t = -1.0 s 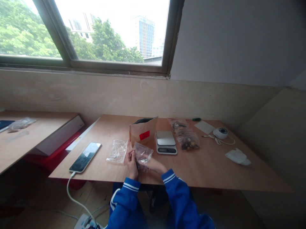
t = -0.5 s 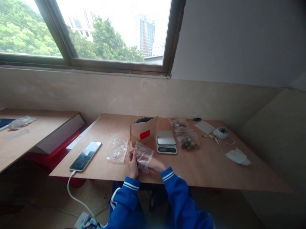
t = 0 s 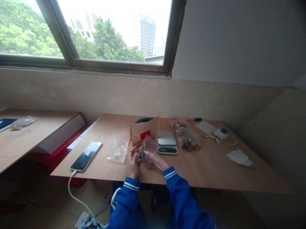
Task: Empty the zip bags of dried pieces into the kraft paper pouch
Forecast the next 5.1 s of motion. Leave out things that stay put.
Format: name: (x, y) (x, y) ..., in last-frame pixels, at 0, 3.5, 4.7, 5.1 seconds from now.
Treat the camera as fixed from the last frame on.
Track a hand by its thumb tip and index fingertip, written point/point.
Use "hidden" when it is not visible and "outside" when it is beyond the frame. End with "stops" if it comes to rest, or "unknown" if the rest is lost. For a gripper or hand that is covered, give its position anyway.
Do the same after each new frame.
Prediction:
right hand: (144, 152)/(141, 150) (147, 115)/(146, 114) (151, 118)/(146, 116) (169, 138)/(168, 138)

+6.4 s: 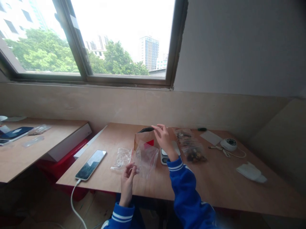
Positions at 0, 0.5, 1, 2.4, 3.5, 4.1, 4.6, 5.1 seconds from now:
clear zip bag of dried pieces: (146, 160) (152, 159) (130, 166) (122, 161) stops
clear zip bag of dried pieces: (194, 154) (194, 154) (194, 154) (162, 165) (161, 158) (153, 156) stops
left hand: (136, 167)/(134, 164) (141, 167)/(140, 163) (119, 174)/(118, 169) (155, 167)/(158, 171) (155, 167)/(157, 164) (156, 164)/(154, 159) (155, 165)/(155, 159) (152, 163)/(153, 157)
right hand: (156, 131)/(152, 128) (158, 152)/(157, 154) (178, 149)/(175, 148) (163, 161)/(162, 163) (167, 148)/(167, 150) (161, 153)/(157, 153) (157, 164)/(158, 159) (156, 161)/(159, 161)

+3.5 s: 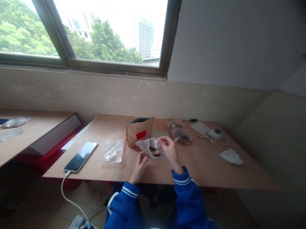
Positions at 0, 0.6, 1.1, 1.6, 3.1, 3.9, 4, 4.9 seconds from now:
clear zip bag of dried pieces: (152, 148) (144, 146) (146, 148) (145, 146) (146, 146) (145, 147) (146, 148) (148, 150)
left hand: (146, 156)/(148, 153) (148, 154)/(146, 149) (147, 154)/(146, 149) (144, 152)/(144, 147) (144, 153)/(144, 147) (144, 153)/(144, 149) stops
right hand: (158, 138)/(159, 140) (152, 143)/(149, 144) (148, 153)/(149, 149) (148, 151)/(151, 150) (151, 124)/(146, 122) (145, 154)/(146, 150) (147, 155)/(146, 150) (150, 164)/(145, 153)

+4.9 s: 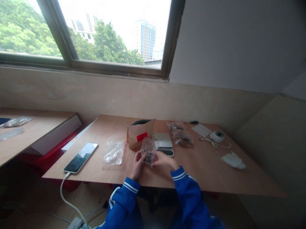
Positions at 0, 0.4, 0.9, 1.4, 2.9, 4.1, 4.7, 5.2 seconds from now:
brown dried slice: hidden hidden (154, 152) (156, 129) (143, 120) hidden hidden hidden
right hand: (150, 166)/(145, 155) (151, 158)/(149, 156) (155, 152)/(155, 151) (158, 130)/(158, 129) (149, 122)/(146, 120) (147, 119)/(144, 117) (161, 130)/(157, 130) (152, 150)/(150, 148)

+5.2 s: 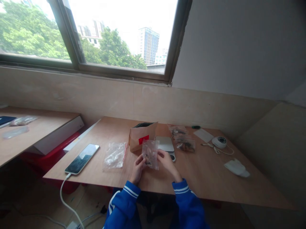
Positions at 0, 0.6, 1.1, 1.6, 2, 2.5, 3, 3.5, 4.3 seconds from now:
tan and dark dried strip: hidden hidden hidden hidden hidden (164, 149) (147, 121) (144, 122) hidden
right hand: (154, 154)/(151, 151) (152, 165)/(149, 159) (150, 158)/(150, 153) (150, 158)/(150, 154) (151, 157)/(152, 154) (167, 150)/(168, 149) (147, 121)/(148, 121) (144, 122)/(144, 123) (165, 135)/(163, 133)

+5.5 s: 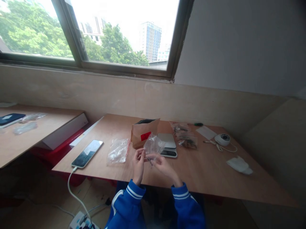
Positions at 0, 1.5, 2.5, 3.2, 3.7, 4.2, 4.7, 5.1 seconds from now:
clear zip bag of dried pieces: (153, 148) (127, 154) (140, 153) (127, 155) (119, 149) stops
clear zip bag of dried pieces: (187, 142) (187, 142) (187, 142) (187, 142) (185, 139) (188, 136) (150, 160) (148, 156)
left hand: (144, 151)/(145, 150) (117, 161)/(119, 160) (124, 152)/(128, 150) (125, 155)/(121, 152) (111, 144)/(104, 140) (122, 147)/(118, 143) (147, 156)/(148, 161) (149, 157)/(149, 161)
right hand: (150, 161)/(146, 157) (145, 120)/(146, 119) (147, 147)/(147, 147) (154, 148)/(152, 147) (189, 137)/(187, 134) (189, 137)/(188, 139) (148, 157)/(147, 161) (148, 158)/(149, 162)

